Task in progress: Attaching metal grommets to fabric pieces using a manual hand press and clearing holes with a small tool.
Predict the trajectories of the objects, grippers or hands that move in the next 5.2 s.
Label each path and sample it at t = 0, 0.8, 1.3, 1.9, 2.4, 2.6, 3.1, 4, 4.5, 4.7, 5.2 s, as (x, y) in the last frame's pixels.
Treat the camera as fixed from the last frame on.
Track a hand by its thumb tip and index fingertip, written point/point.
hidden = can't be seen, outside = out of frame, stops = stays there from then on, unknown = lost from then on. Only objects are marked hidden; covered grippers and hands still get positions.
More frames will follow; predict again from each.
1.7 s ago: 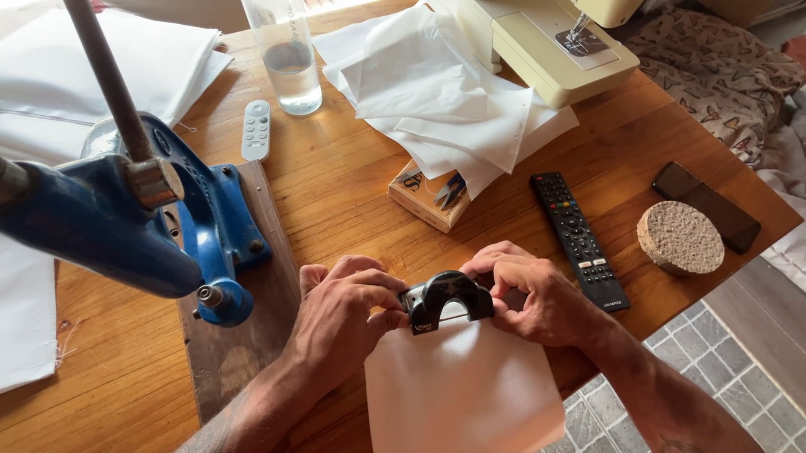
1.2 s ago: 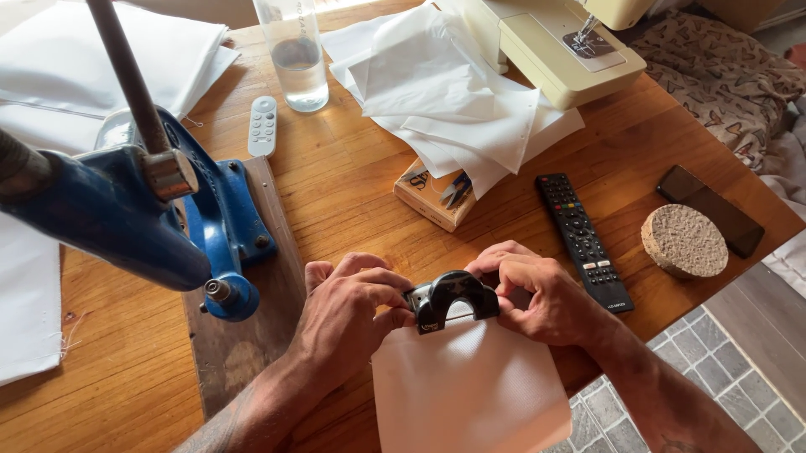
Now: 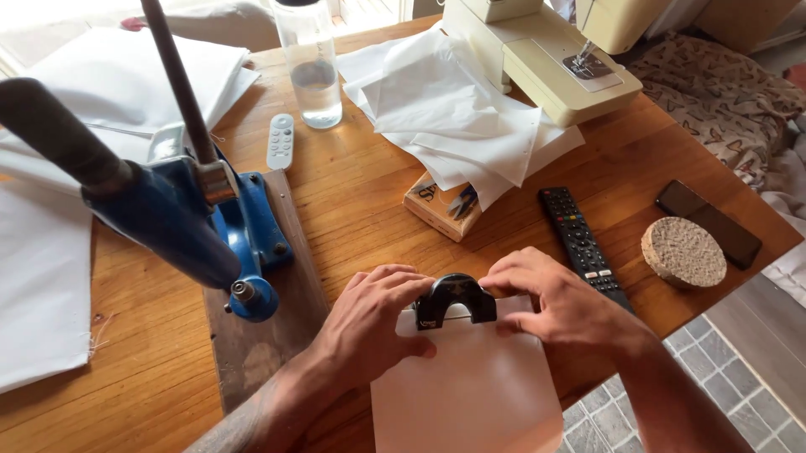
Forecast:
black hole punch: (453, 299) (450, 300) (442, 305) (430, 313) (437, 275) (421, 257) (416, 243) stops
white fabric pouch: (463, 384) (463, 384) (462, 386) (462, 386) (468, 373) (470, 375) (466, 380) (468, 355) (470, 370) (467, 361) (483, 405)
left hand: (434, 357)/(442, 286) (420, 341)/(430, 274) (412, 260)/(427, 206) (390, 278)/(401, 261) (414, 361)/(391, 305) (412, 365)/(391, 305) (408, 364)/(402, 321) (419, 282)/(427, 268) (400, 273)/(401, 261) (378, 272)/(336, 312) (331, 413)/(330, 340)
right hand: (500, 332)/(479, 277) (484, 284)/(470, 269) (381, 277)/(369, 216) (395, 262)/(378, 210) (452, 285)/(434, 259) (431, 253)/(418, 220) (481, 320)/(481, 302) (530, 262)/(532, 261) (540, 246)/(546, 248) (571, 229)/(567, 219) (551, 256)/(557, 228)

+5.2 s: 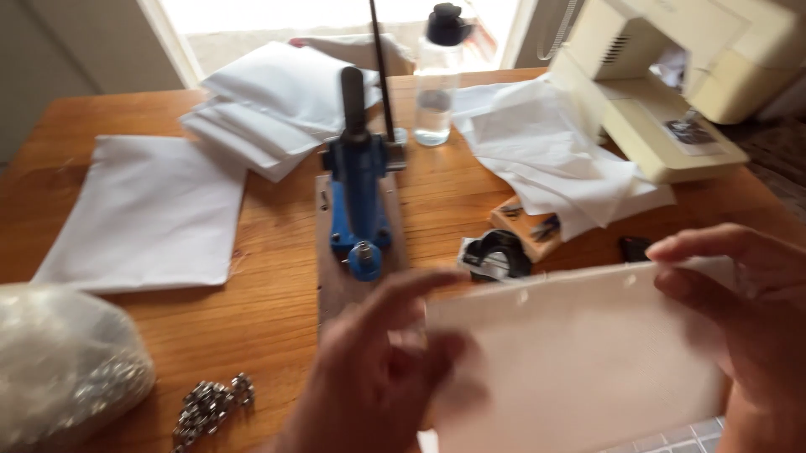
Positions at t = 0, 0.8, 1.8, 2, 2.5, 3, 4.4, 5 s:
white fabric pouch: (573, 359) (430, 367) (415, 366) (411, 372) (403, 371) (385, 361) (393, 345) (408, 340)
metal grommet: hidden hidden hidden hidden hidden hidden (345, 305) (414, 319)
left hand: (452, 333)/(458, 282) (188, 429)/(186, 409) (201, 442)/(194, 437) (267, 376)/(265, 371) (364, 314)/(366, 308) (370, 310)/(370, 314) (346, 317)/(344, 328) (406, 329)/(404, 323)
right hand: (642, 271)/(651, 249) (470, 309)/(461, 293) (448, 306)/(446, 291) (430, 313)/(435, 302) (378, 335)/(383, 307) (385, 313)/(387, 318) (398, 334)/(414, 313) unknown

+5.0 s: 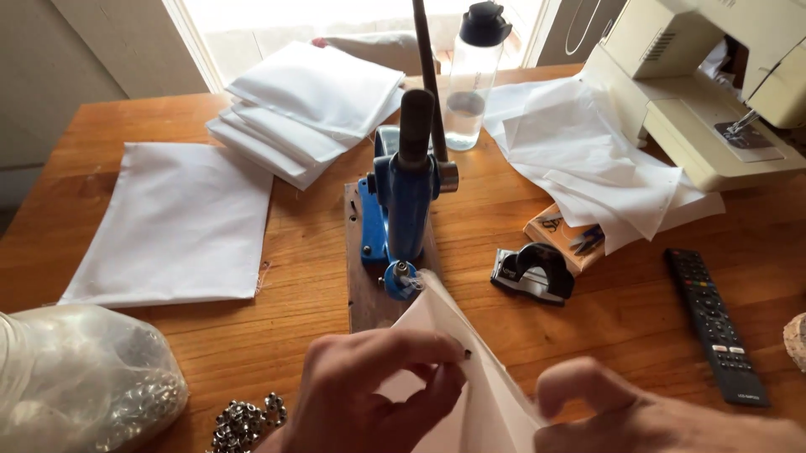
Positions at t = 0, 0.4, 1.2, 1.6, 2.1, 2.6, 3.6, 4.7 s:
white fabric pouch: (466, 384) (437, 376) (369, 361) (374, 362) (358, 342) (362, 341) (361, 339) (352, 355)
hand press lever: (424, 53) (424, 53) (424, 53) (424, 53) (424, 53) (424, 53) (491, 66) (468, 152)
metal grommet: (467, 355) (461, 357) (451, 360) (434, 329) hidden hidden hidden hidden
left hand: (458, 365)/(457, 360) (459, 371)/(457, 357) (452, 367)/(428, 325) (408, 351)/(418, 316) (396, 270)/(399, 255) (397, 272)/(400, 257) (404, 271)/(400, 262) (396, 279)/(403, 260)

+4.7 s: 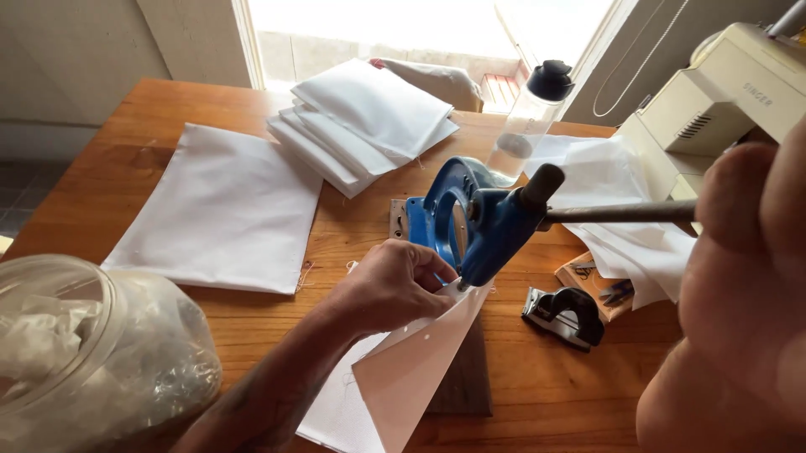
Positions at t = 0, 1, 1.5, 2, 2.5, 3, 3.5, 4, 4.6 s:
white fabric pouch: (397, 371) (399, 371) (399, 369) (392, 367) (396, 370) (439, 382) (422, 374) (398, 378) (422, 392)
hand press lever: (642, 211) (675, 301) (652, 277) (556, 142) (514, 82) stops
metal grommet: hidden hidden hidden hidden (456, 293) (483, 340) hidden hidden hidden
left hand: (451, 304)/(456, 286) (443, 296)/(450, 296) (457, 301)/(454, 301) (443, 300)/(447, 288) (438, 307)/(442, 243) (476, 364)/(455, 259) (406, 408)/(402, 378) (302, 424)/(299, 415) (430, 293)/(429, 295)
right hand: (733, 279)/(716, 279) outside (725, 393)/outside unknown

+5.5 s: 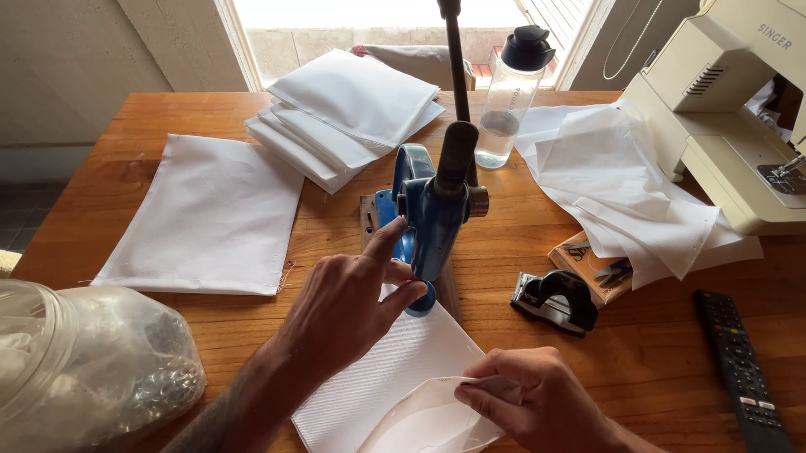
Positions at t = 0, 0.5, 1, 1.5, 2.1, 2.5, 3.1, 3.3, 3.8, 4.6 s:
white fabric pouch: (403, 384) (396, 381) (395, 382) (388, 376) (405, 390) (484, 380) (463, 335) (461, 329) stops
left hand: (423, 290)/(408, 220) (417, 288)/(399, 211) (418, 285)/(407, 219) (385, 284)/(393, 283) (323, 295)/(324, 268) (427, 416)/(432, 384) (430, 320)/(431, 316) (417, 292)/(423, 295) (411, 273)/(417, 271) (420, 281)/(429, 271)
right hand: (458, 394)/(467, 393) (459, 394)/(468, 395) (459, 394)/(468, 393) (461, 394)/(467, 390) (485, 417)/(497, 415) (550, 444)/(548, 447) (464, 323)/(464, 321) (458, 293)/(450, 294) (440, 268)/(432, 272) (442, 283)/(429, 281)

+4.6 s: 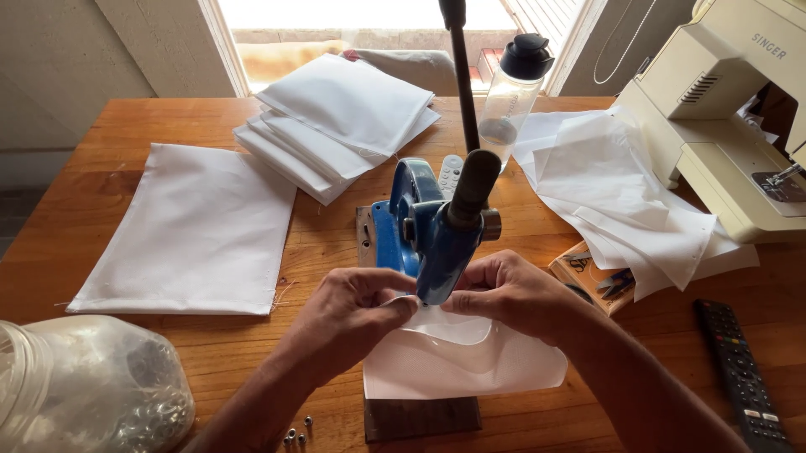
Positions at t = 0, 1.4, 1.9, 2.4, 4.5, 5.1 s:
white fabric pouch: (461, 350) (463, 342) (466, 343) (459, 344) (622, 412) (573, 441)
hand press lever: (462, 73) hidden (585, 262) (592, 329) (456, 85) (456, 85)
metal grommet: hidden (492, 292) (496, 288) (501, 291) (754, 404) (639, 424)
metal grommet: hidden hidden hidden hidden (663, 352) (555, 393)
left hand: (419, 305)/(428, 293) (414, 311)/(423, 290) (399, 302)/(421, 284) (404, 304)/(427, 286) (306, 422)/(309, 419) (422, 312)/(405, 318)

